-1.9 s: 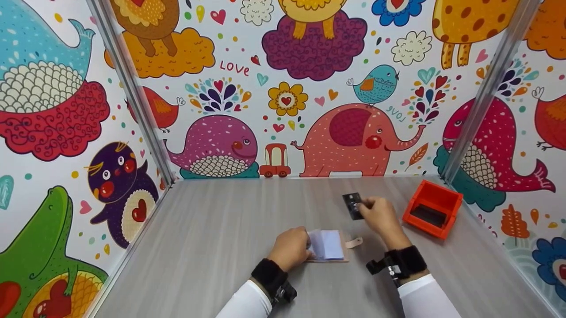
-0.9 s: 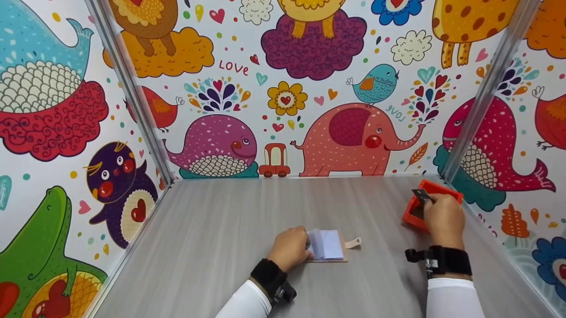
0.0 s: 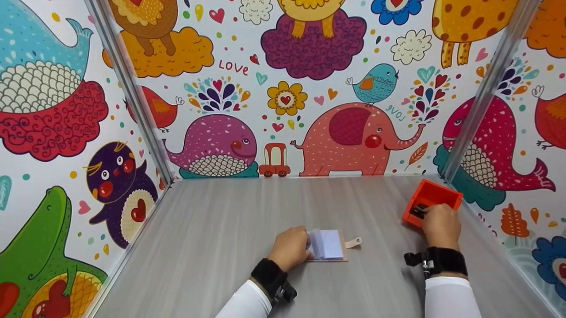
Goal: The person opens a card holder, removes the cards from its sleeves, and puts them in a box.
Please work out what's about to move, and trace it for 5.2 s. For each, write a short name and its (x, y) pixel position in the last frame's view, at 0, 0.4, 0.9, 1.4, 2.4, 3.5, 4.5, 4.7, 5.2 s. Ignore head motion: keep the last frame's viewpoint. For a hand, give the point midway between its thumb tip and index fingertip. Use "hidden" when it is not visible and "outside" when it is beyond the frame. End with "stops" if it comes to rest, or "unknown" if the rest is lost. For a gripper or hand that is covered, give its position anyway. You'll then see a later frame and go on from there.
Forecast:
left hand: (308, 259) (308, 259) (309, 258) (309, 258) (309, 258) (303, 250) stops
right hand: (429, 220) (424, 221) (421, 229) (413, 210) (338, 224) (328, 241) (320, 249) (326, 246) (333, 235)

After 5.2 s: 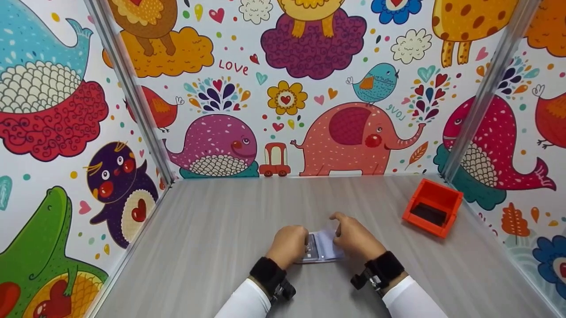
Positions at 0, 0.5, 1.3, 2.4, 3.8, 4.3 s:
right hand: (333, 234) (334, 235) (323, 245) (324, 240) (322, 242) (318, 243)

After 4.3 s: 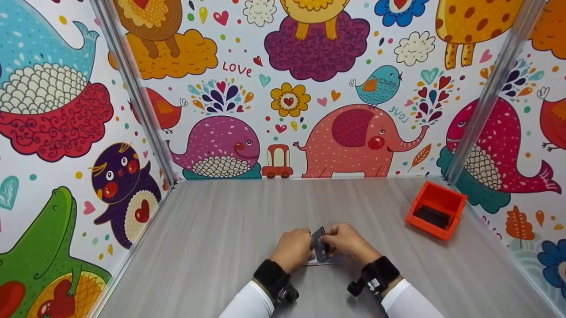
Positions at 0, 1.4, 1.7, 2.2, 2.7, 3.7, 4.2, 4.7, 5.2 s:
black VIP card: (320, 244) (417, 203) (423, 209) (423, 213) (422, 212) (433, 217) stops
right hand: (321, 245) (422, 206) (433, 212) (432, 219) (425, 224) (374, 214) (338, 233) (333, 245) (335, 249)

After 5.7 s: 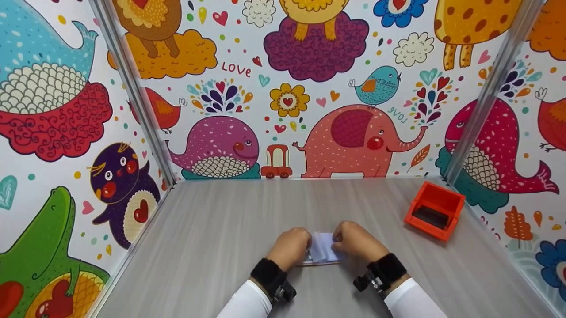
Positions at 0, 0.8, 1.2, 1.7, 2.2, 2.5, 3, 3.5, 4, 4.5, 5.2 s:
right hand: (333, 248) (328, 243) (322, 251) (330, 245) (334, 239) (334, 240) (319, 248) (320, 247) (320, 247) (321, 244) (320, 242)

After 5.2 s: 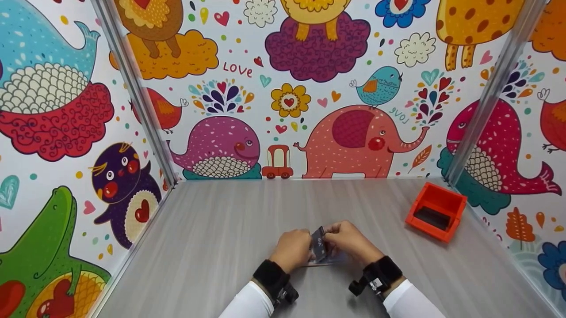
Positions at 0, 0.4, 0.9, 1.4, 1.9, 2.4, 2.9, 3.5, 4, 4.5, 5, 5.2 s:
black VIP card: (319, 244) (319, 243) (347, 219) (384, 204) (419, 200) (425, 212) (423, 213) (423, 213) (428, 215) (433, 217) stops
right hand: (321, 242) (321, 243) (350, 220) (387, 206) (425, 204) (436, 216) (434, 226) (426, 230) (417, 223) (372, 218) (335, 242) (335, 243)

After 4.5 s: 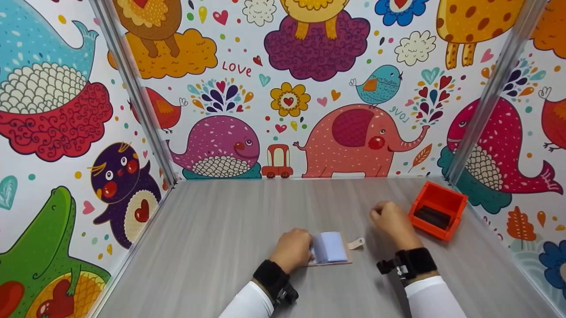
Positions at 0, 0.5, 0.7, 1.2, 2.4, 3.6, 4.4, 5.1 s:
right hand: (372, 218) (334, 242) (335, 243) (336, 242) (329, 242) (322, 247) stops

